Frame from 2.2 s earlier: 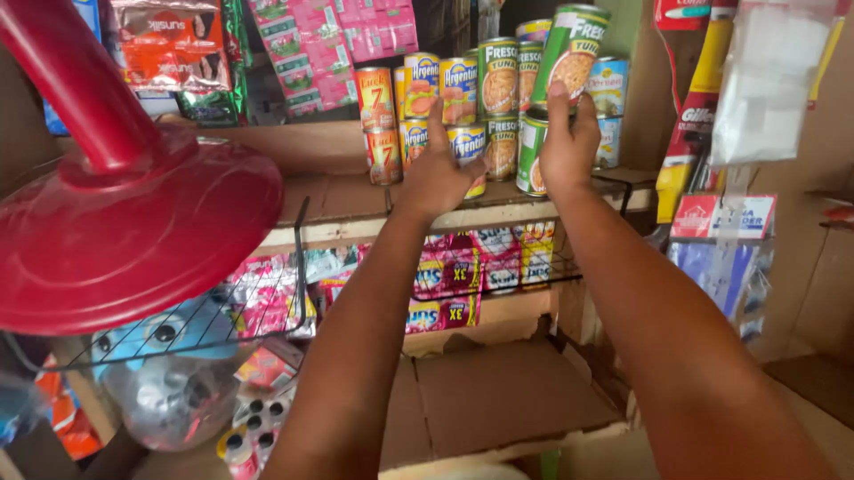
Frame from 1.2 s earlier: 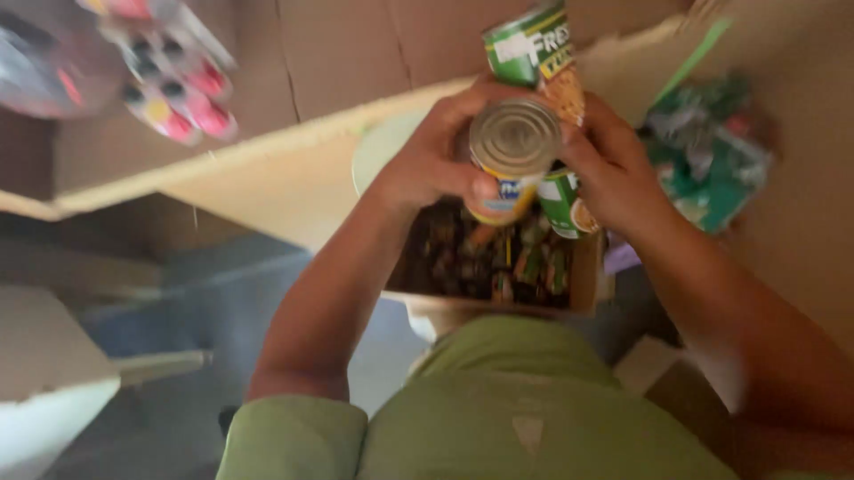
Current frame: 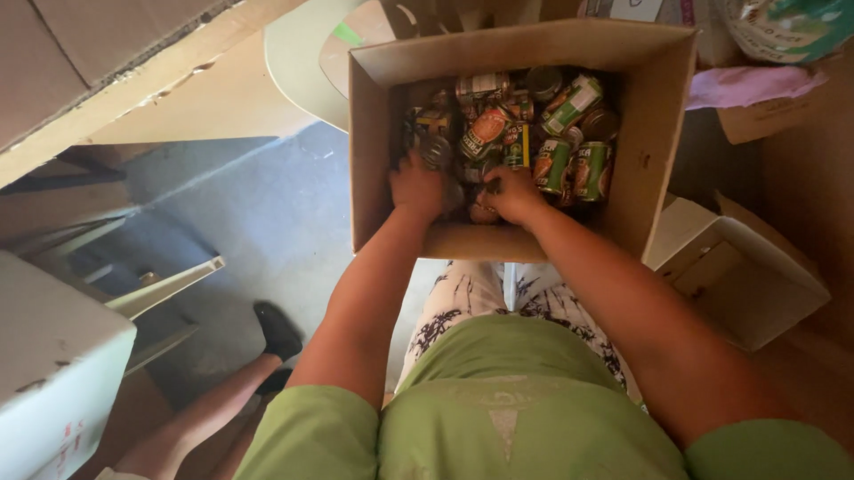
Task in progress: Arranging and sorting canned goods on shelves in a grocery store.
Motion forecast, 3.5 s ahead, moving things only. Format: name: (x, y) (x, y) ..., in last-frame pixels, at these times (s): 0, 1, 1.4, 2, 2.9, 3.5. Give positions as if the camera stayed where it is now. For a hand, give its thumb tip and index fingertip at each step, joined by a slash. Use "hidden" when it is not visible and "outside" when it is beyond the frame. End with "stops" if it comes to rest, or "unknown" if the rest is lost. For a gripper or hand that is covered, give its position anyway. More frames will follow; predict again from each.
left hand: (435, 189)/(432, 177) (486, 126)/(488, 117) outside unknown
right hand: (479, 199)/(489, 179) (484, 119)/(478, 110) outside unknown

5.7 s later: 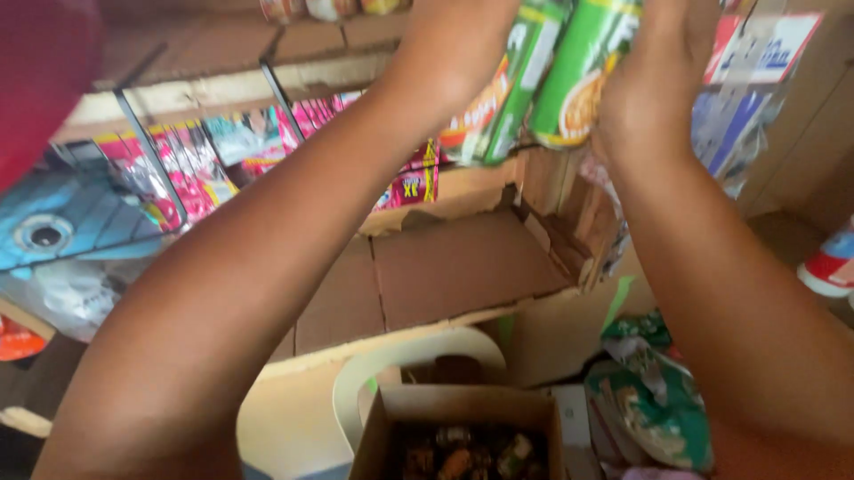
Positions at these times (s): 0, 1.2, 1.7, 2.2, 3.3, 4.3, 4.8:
pair of green Fresca tuna cans: (584, 69) (490, 471) (465, 460) hidden hidden hidden hidden
pair of green Fresca tuna cans: (510, 83) (415, 464) (422, 466) (421, 451) hidden hidden hidden
left hand: (524, 3)/(510, 22) (425, 454)/(413, 462) (439, 454)/(415, 450) (424, 454)/(419, 462) (489, 181)/(496, 169) outside outside
right hand: outside (471, 462)/(494, 457) (450, 455)/(473, 438) (448, 467)/(459, 443) (512, 186)/(507, 168) outside outside

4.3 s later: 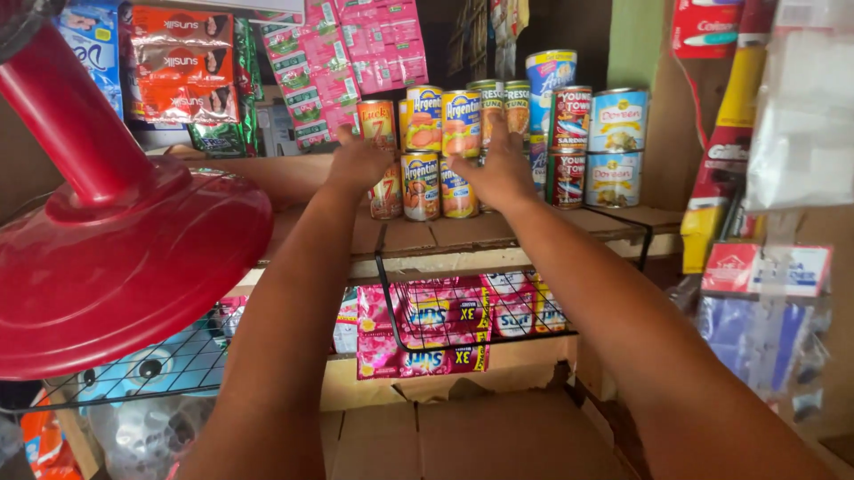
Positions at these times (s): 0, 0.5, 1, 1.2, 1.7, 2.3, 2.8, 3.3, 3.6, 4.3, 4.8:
pair of red Lucky 7 cans: (380, 157) (380, 153) (386, 153) (389, 153) (382, 142) (517, 221) (593, 465) outside outside outside hidden
yellow Argentina can: (462, 124) (463, 120) (470, 118) (472, 119) (491, 112) (579, 190) outside outside outside outside hidden
left hand: (389, 156)/(374, 138) (396, 149)/(342, 127) (402, 147)/(352, 132) (403, 149)/(381, 143) (394, 138)/(350, 125) (507, 150)/(504, 153) outside/(551, 418) outside outside outside outside
right hand: (456, 159)/(501, 110) (451, 160)/(497, 108) (453, 154)/(493, 109) (460, 153)/(494, 119) (468, 144)/(505, 122) (623, 218)/(549, 170) outside outside outside outside outside

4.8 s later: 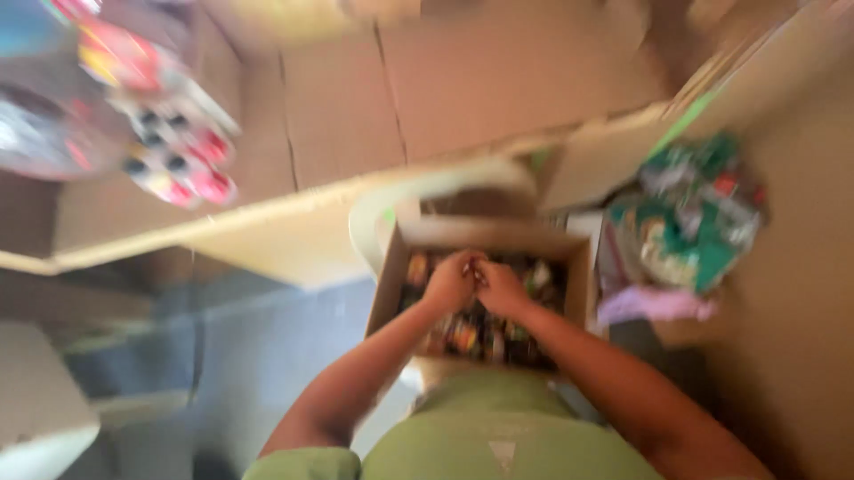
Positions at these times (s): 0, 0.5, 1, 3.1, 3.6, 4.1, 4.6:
Argentina corned beef can: hidden hidden outside (563, 229) (464, 299) (489, 292) (481, 287)
pair of yellow Argentina cans: hidden hidden hidden (727, 132) (525, 312) (536, 314) hidden
left hand: (476, 276)/(480, 261) outside unknown
right hand: (473, 282)/(469, 273) (544, 7)/outside unknown

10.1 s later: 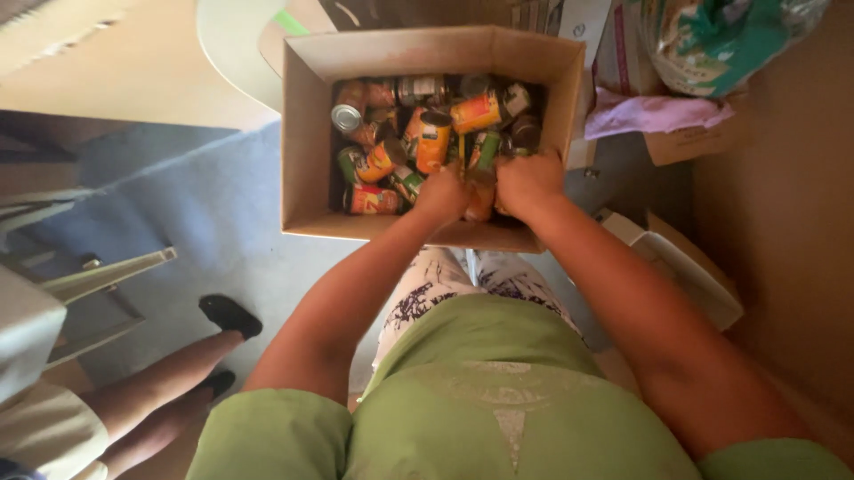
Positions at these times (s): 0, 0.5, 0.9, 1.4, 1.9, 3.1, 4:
left hand: (476, 180)/(463, 166) (472, 109)/(473, 100) outside unknown
right hand: (505, 192)/(505, 175) (480, 110)/(487, 104) outside unknown

